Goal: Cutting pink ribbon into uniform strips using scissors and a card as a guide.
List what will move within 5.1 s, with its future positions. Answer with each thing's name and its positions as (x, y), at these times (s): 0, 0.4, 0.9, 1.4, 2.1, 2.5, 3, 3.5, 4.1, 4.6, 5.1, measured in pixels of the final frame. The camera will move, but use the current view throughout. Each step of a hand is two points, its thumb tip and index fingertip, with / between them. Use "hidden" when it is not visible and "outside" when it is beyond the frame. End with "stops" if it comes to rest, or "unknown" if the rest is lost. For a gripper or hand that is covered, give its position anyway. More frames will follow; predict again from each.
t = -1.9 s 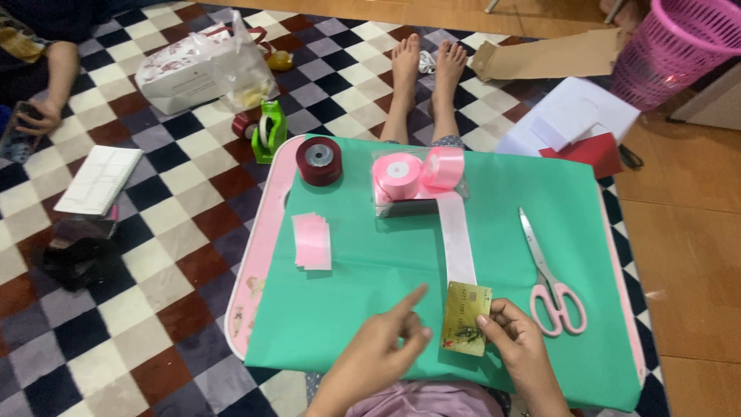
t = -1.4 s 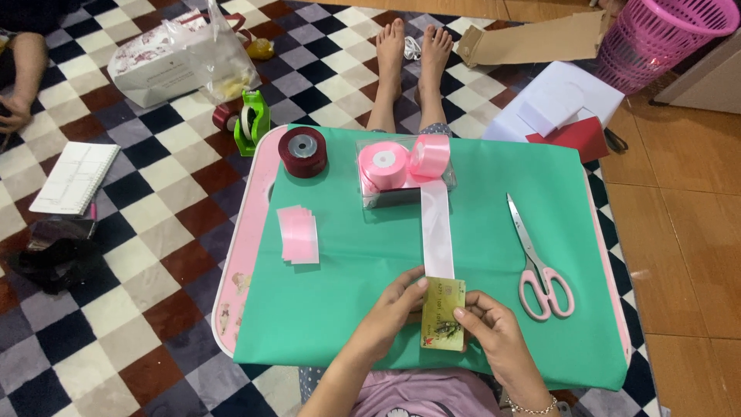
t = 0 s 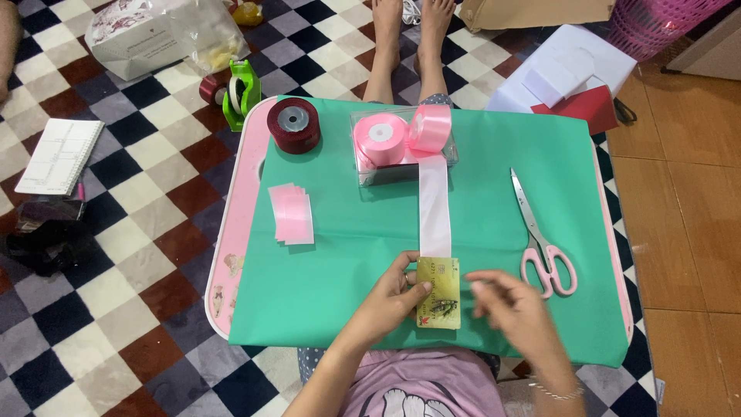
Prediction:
gold plastic card: (439, 293) (435, 297) (433, 296) (427, 300) (423, 299) (425, 300) (425, 300) (421, 298) (432, 284) (449, 283) (470, 276)
pink-handled scissors: (537, 239) (537, 239) (557, 290) (505, 275) (503, 269) (507, 270) (505, 274) (549, 238) (529, 240) stops
long pink ribbon unwinding from a roll: (434, 214) (433, 214) (432, 212) (427, 211) (424, 211) (426, 212) (428, 211) (448, 200) stops
short pink ribbon strip: hidden hidden hidden hidden hidden hidden hidden hidden hidden (420, 278) (319, 225)
left hand: (430, 282)/(432, 263) (428, 286)/(430, 267) (424, 286)/(429, 269) (420, 290)/(433, 275) (416, 288)/(431, 272) (419, 289)/(435, 272) (418, 289)/(434, 272) (416, 288)/(426, 279) (424, 275)/(433, 260) (421, 276)/(429, 264) (310, 219)/(312, 209)
right hand: (477, 287)/(464, 279) (532, 273)/(550, 234) (569, 317)/(549, 294) (525, 299)/(497, 282) (520, 288)/(497, 275) (525, 288)/(503, 277) (525, 292)/(502, 282) (555, 265)/(552, 238) (459, 296)/(462, 272) (450, 287)/(453, 275) (473, 282)/(476, 265)

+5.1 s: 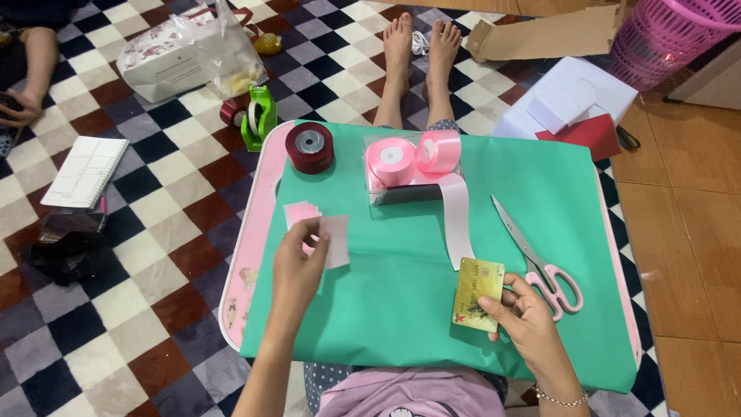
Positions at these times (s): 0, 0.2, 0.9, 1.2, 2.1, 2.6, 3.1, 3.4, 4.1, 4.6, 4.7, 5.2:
gold plastic card: (478, 294) (483, 294) (501, 292) (499, 291) (449, 293) (444, 299) (439, 295) (442, 298) (443, 319) (419, 297) (421, 300) (437, 312)
long pink ribbon unwinding from a roll: (457, 219) (457, 219) (457, 220) (459, 222) (437, 234) (439, 229) (437, 227) (441, 228) (443, 238) (457, 263) (448, 263) (440, 258)
short pink ribbon strip: (333, 241) (310, 232) stops
left hand: (326, 236)/(327, 226) (297, 228)/(297, 214) (459, 243)/(440, 210) (458, 241)/(454, 229) (428, 295)/(436, 297) (432, 294)/(437, 292) (426, 286)/(429, 284) (439, 280)/(448, 280) (442, 301)/(450, 303) (410, 282)/(414, 297) (419, 282)/(432, 287) (439, 293)/(449, 295)
right hand: (482, 301)/(484, 284) (486, 301)/(488, 282) (504, 299)/(507, 277) (506, 294)/(505, 274) (461, 299)/(465, 278) (455, 303)/(456, 282) (448, 312)/(443, 295) (452, 314)/(447, 294) (471, 287)/(450, 290) (469, 310)/(462, 292) (454, 311)/(454, 290) (448, 335)/(454, 302)

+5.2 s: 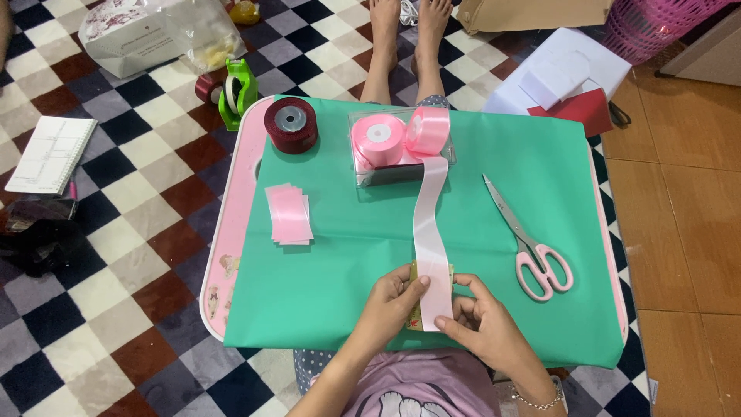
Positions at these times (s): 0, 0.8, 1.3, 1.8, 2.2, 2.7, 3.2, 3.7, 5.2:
gold plastic card: (426, 297) (430, 301) (424, 302) (420, 303) (415, 306) (411, 306) (412, 306) (411, 307) (406, 307)
pink-handled scissors: (527, 241) (527, 241) (525, 240) (538, 271) (504, 275) (499, 274) (501, 276) (499, 278) (496, 284)
long pink ribbon unwinding from a roll: (428, 241) (432, 244) (425, 246) (423, 247) (419, 242) (418, 238) (419, 237) (419, 237) (416, 210)
left hand: (427, 277)/(438, 278) (425, 280)/(436, 284) (415, 281)/(428, 285) (411, 281)/(427, 285) (409, 283)/(424, 288) (405, 283)/(421, 285) (405, 283)/(422, 286) (405, 283)/(420, 287) (401, 284)/(415, 291)
right hand: (437, 320)/(444, 285) (439, 328)/(440, 281) (529, 279)/(533, 247) (569, 298)/(528, 273) (530, 301)/(495, 279) (524, 306)/(494, 277) (523, 303)/(499, 281) (522, 302)/(499, 283) (515, 309)/(493, 288)

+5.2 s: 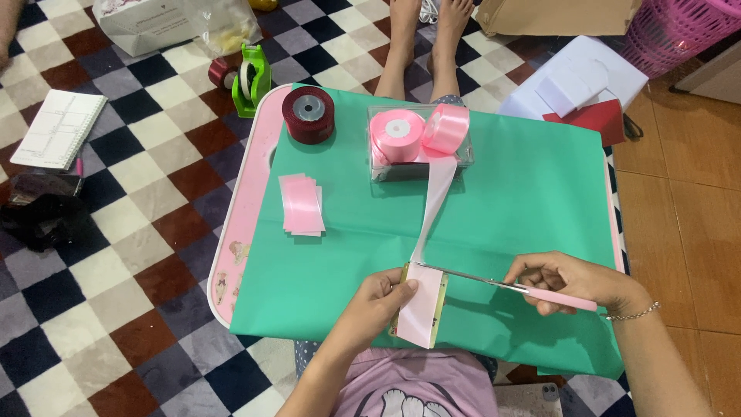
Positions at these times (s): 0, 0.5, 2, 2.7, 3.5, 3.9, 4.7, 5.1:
gold plastic card: (420, 305) (421, 308) (444, 290) (497, 273) (503, 271) (463, 262) (447, 281) (442, 280)
pink-handled scissors: (512, 287) (497, 285) (568, 265) stops
long pink ribbon unwinding from a roll: (434, 208) (434, 211) (466, 205) (466, 205) (465, 208) (446, 211) stops
short pink ribbon strip: (419, 306) (420, 307) (431, 295) (314, 204) stops
left hand: (417, 281)/(430, 289) (418, 283)/(429, 291) (417, 272)/(429, 292) (327, 202)/(314, 179) (456, 224)/(463, 212) (431, 261)/(443, 250) (438, 277)/(447, 270) (434, 273)/(441, 264)
right hand: (528, 314)/(506, 292) (512, 301)/(495, 291) (452, 293)/(457, 297) (516, 276)/(514, 277) (522, 276)/(523, 278) (482, 266)/(482, 251) (462, 275)/(456, 262) (455, 292)/(446, 277)

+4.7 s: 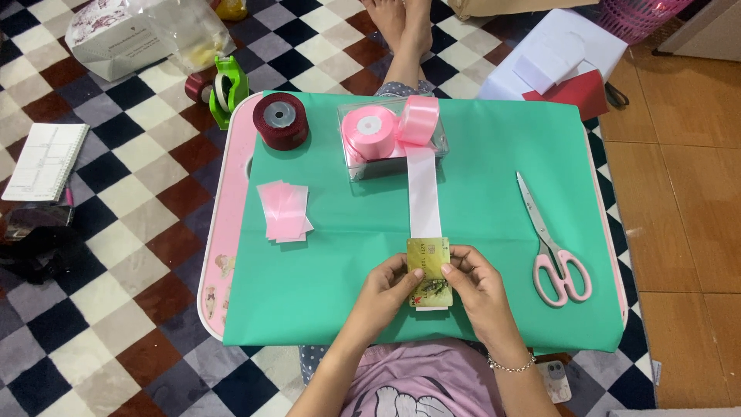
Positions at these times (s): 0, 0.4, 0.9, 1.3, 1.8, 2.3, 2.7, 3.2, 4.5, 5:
gold plastic card: (430, 272) (425, 272) (425, 276) (424, 278) (419, 283) (413, 291) (410, 295) (409, 299) stops
pink-handled scissors: (549, 246) (549, 246) (549, 246) (549, 246) (549, 246) (548, 242) (539, 255) (513, 285) (480, 270) (480, 274)
left hand: (420, 270)/(430, 262) (416, 266)/(423, 257) (424, 254)/(443, 250) (424, 256)/(440, 249) (419, 259)/(436, 252) (414, 267)/(425, 254) (412, 270)/(415, 251) (412, 272)/(414, 249) (406, 273)/(406, 247) (406, 272)/(406, 248)
right hand: (444, 265)/(438, 252) (438, 283)/(429, 268) (438, 287)/(432, 274) (437, 290)/(430, 277) (464, 284)/(453, 272) (556, 277)/(565, 238) (553, 281)/(541, 262) (536, 313)/(506, 292) (511, 292)/(487, 274) (505, 285)/(489, 278)

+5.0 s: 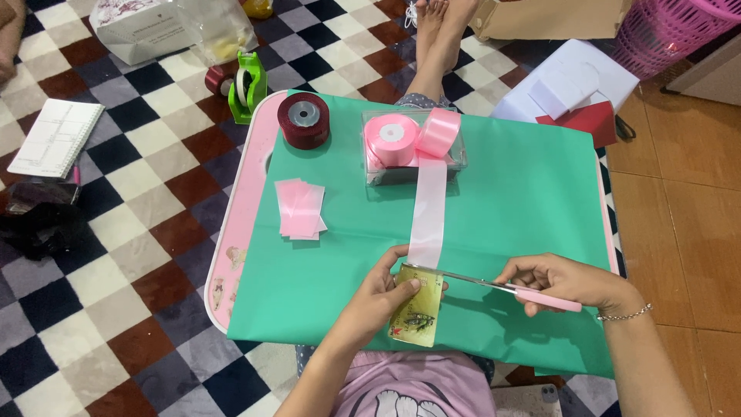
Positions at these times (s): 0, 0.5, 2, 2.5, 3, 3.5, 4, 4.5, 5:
gold plastic card: (417, 306) (418, 307) (416, 292) (441, 286) (492, 269) (526, 265) (495, 259) (451, 276) (469, 271)
pink-handled scissors: (500, 287) (504, 288) (570, 259) stops
long pink ribbon unwinding from a roll: (428, 214) (430, 214) (461, 208) (461, 208) (461, 208) (461, 208) (452, 221) (441, 220) (439, 237)
short pink ribbon strip: hidden hidden (397, 286) (414, 272) (300, 207) stops
left hand: (422, 280)/(421, 256) (423, 282)/(422, 254) (414, 271)/(412, 263) (416, 277)/(428, 246) (307, 197)/(286, 170) (462, 228)/(447, 203) (451, 228)/(456, 231) (433, 251)/(445, 255) (435, 264)/(438, 263)
right hand: (514, 302)/(498, 294) (518, 304)/(500, 297) (514, 289)/(506, 277) (443, 300)/(445, 297) (496, 284)/(493, 273) (537, 276)/(528, 269) (511, 275)/(498, 262) (466, 289)/(471, 266) (476, 286)/(485, 261)

